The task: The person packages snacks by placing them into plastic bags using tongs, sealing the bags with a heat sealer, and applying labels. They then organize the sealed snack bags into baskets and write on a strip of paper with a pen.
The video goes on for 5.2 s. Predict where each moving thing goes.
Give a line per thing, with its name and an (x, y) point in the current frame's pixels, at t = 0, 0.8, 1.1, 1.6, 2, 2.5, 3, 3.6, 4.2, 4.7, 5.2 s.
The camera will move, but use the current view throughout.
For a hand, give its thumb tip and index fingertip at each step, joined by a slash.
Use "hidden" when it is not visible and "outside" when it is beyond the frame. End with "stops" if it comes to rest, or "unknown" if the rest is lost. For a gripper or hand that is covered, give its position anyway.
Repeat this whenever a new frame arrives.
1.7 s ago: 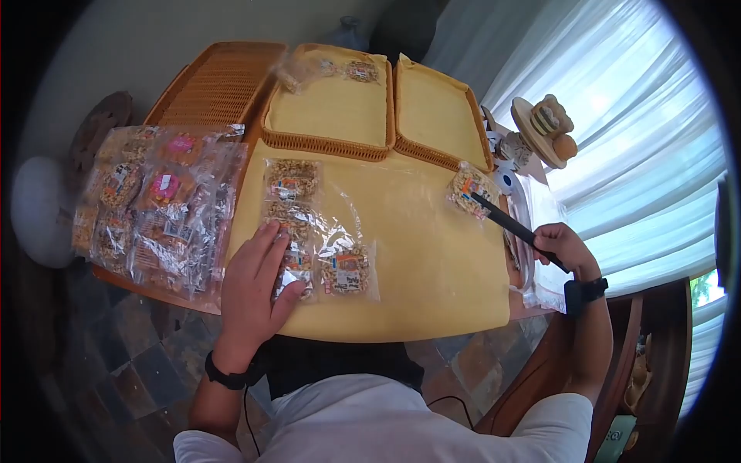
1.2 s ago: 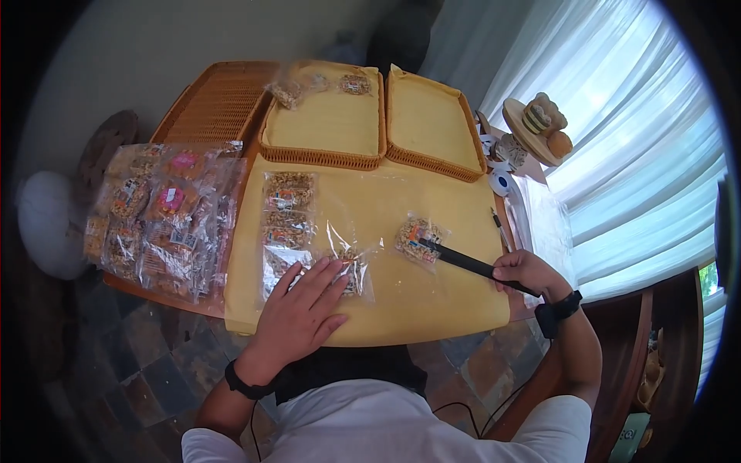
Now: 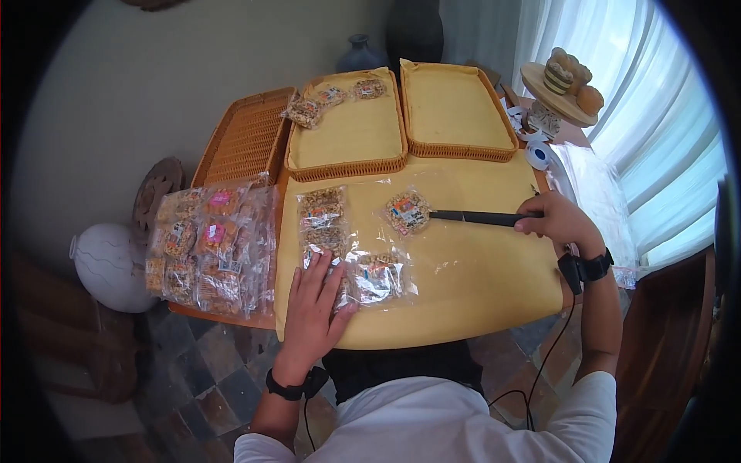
black tongs: (484, 218) (464, 241) (481, 201) (440, 187) (425, 208) (442, 201) (427, 208) (457, 197) (537, 119) (400, 75) (404, 85)
wrapped nut snack: (408, 212) (405, 201) (405, 201) (405, 201) (383, 229) (392, 225) (384, 233) stops
clear plastic bag: (361, 243) (361, 243) (361, 243) (361, 243) (361, 243) (361, 243) (361, 243) (361, 243) (398, 230) (407, 229) (410, 230)
left hand: (355, 306)/(341, 265) (369, 318)/(370, 280) (361, 308)/(347, 264) (362, 307)/(347, 261) (362, 303)/(345, 255) (384, 276)/(379, 226) (392, 276)/(386, 222) (393, 270)/(381, 217) (386, 273)/(376, 213) stops
right hand: (517, 227)/(523, 227) (503, 250)/(506, 237) (510, 220)/(519, 215) (471, 199)/(479, 197) (463, 218)/(457, 205) (480, 212)/(474, 200) (469, 219)/(460, 209) (492, 208)/(489, 203) (556, 133)/(559, 150) (413, 83)/(435, 85) (410, 81)/(421, 94)

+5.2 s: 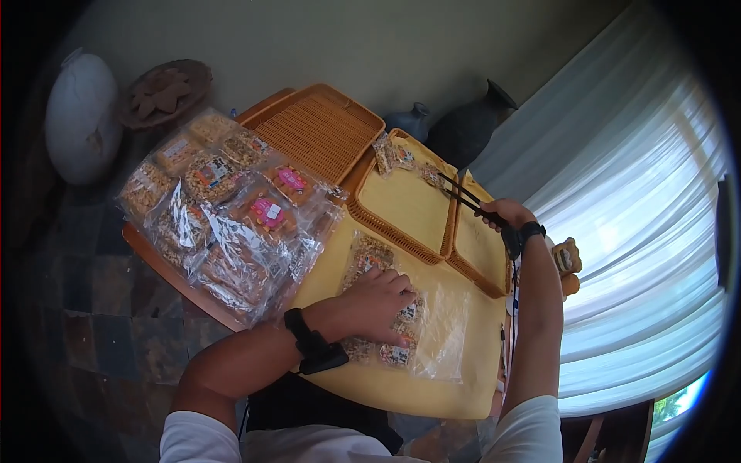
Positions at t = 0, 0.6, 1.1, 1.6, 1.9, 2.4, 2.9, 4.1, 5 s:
black tongs: (472, 201) (461, 204) (500, 276) (493, 356) (496, 351) (492, 357) (489, 350) (461, 345) (454, 328)
wrapped nut snack: (432, 175) (436, 170) (477, 226) (474, 317) (479, 311) (475, 315) (470, 314) (433, 299) (425, 283)
clear plastic bag: (401, 310) (403, 310) (403, 310) (407, 313) (408, 313) (411, 313) (415, 314) (423, 319) (424, 317)
left hand: (400, 345)/(412, 296) (400, 345)/(412, 298) (401, 346)/(415, 298) (401, 344)/(416, 297) (400, 344)/(416, 297) (404, 345)/(420, 297) (411, 318)/(421, 291) (400, 270)/(415, 264) (405, 320)/(401, 320)
right hand: (479, 203)/(477, 216) (466, 210)/(465, 217) (508, 291)/(504, 298) (503, 372)/(501, 378) (503, 366)/(501, 372) (497, 374)/(492, 376) (496, 367)/(493, 370) (475, 359)/(466, 368) (473, 352)/(474, 342)

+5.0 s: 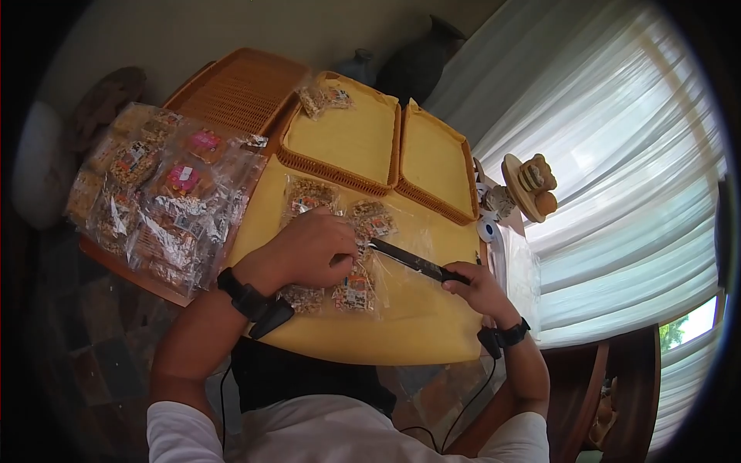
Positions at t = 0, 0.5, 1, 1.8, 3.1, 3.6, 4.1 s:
black tongs: (417, 263) (427, 263) (397, 247) (424, 239) (415, 238) (414, 253) (433, 253)
wrapped nut snack: (372, 219) (372, 219) (372, 219) (364, 210) (352, 207) (366, 218) (366, 218)
clear plastic bag: (357, 250) (354, 250) (357, 251) (377, 249) (369, 264) stops
left hand: (347, 259)/(344, 260) (348, 263)/(338, 263) (350, 268)/(348, 264) (366, 277)/(381, 262) (359, 281)/(371, 237) (369, 299)/(385, 250) (366, 304)/(382, 254)
right hand: (443, 286)/(444, 276) (449, 285)/(450, 271) (433, 269)/(432, 252) (446, 262)/(445, 249) (433, 261)/(435, 245) (428, 268)/(428, 256) (459, 272)/(457, 257)

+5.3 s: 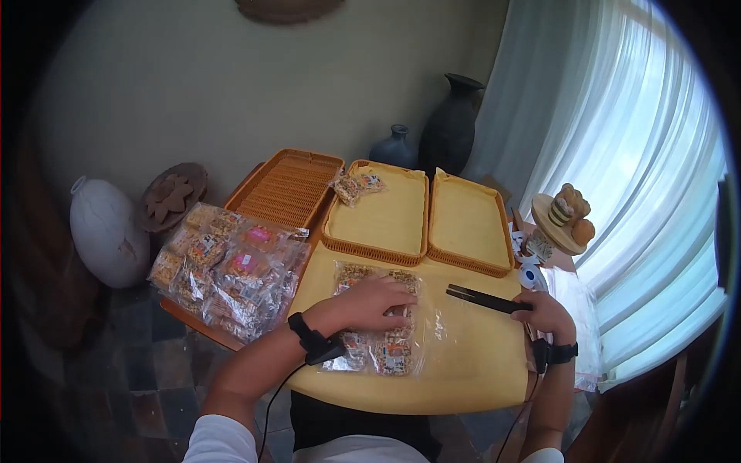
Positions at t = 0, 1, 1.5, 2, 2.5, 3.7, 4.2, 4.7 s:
black tongs: (486, 300) (358, 184) (423, 180) (401, 202) (395, 199) (524, 333) (489, 373) (501, 377)
wrapped nut snack: (346, 188) (346, 188) (346, 188) (346, 188) (356, 177) (489, 291) (446, 337) (444, 342)
left hand: (406, 325)/(413, 301) (403, 308)/(409, 296) stops
right hand: (516, 317)/(518, 304) (380, 201)/(386, 201) (426, 180)/(436, 189) (401, 198)/(403, 210) (391, 194)/(389, 207) (531, 348)/(528, 354) (500, 386)/(496, 392) (523, 392)/(520, 397)

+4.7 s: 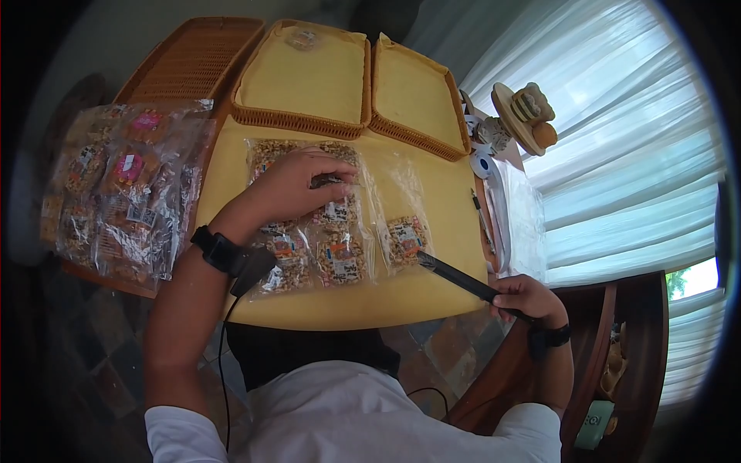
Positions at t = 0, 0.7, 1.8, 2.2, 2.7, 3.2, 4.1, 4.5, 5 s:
black tongs: (465, 281) (460, 260) (491, 256) (429, 121) (353, 65) (336, 58) (464, 256) (439, 240) (458, 243)
wrapped nut snack: (405, 241) (403, 244) (390, 254) stops
wrapped nut snack: (302, 38) (302, 38) (302, 38) (302, 38) (302, 38) (294, 36) (435, 214) (396, 203) (399, 207)
clear plastic bag: (336, 218) (348, 215) (348, 215) (330, 212) (322, 209) (322, 211) (345, 218) (335, 212) (337, 211)
left hand: (344, 193)/(350, 173) (374, 293)/(399, 234) (384, 259)/(395, 209) (354, 190)/(356, 166) (349, 190)/(351, 169) (349, 190)/(353, 170) (358, 187)/(359, 176) (353, 187)/(360, 172) (352, 187)/(359, 172)
right hand: (493, 301)/(488, 306) (493, 282)/(490, 279) (519, 275)/(513, 273) (444, 126)/(440, 142) (340, 56)/(342, 67) (332, 57)/(333, 65) (478, 273)/(479, 282) (456, 257)/(456, 267) (483, 264)/(479, 270)

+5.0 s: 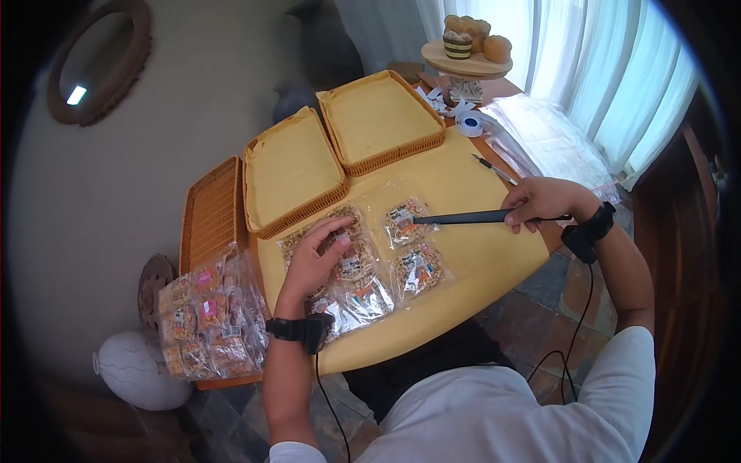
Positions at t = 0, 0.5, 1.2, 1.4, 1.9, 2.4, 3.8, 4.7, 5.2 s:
black tongs: (477, 216) (489, 215) (511, 170) (547, 126) (537, 131) (529, 148) stops
left hand: (347, 239)/(350, 223) (354, 243)/(353, 222) (421, 280)/(407, 214) (423, 299)/(414, 220) (420, 284)/(404, 209) (420, 235)/(407, 194) (458, 190)/(450, 190) (398, 214)/(399, 208) (396, 214)/(399, 212)
right hand: (507, 221)/(510, 228) (520, 222)/(522, 223) (542, 193)/(543, 190) (563, 156)/(565, 154) (541, 167)/(541, 167) (533, 159)/(534, 161) (548, 212)/(540, 201) (406, 186)/(397, 184) (404, 191)/(398, 180)

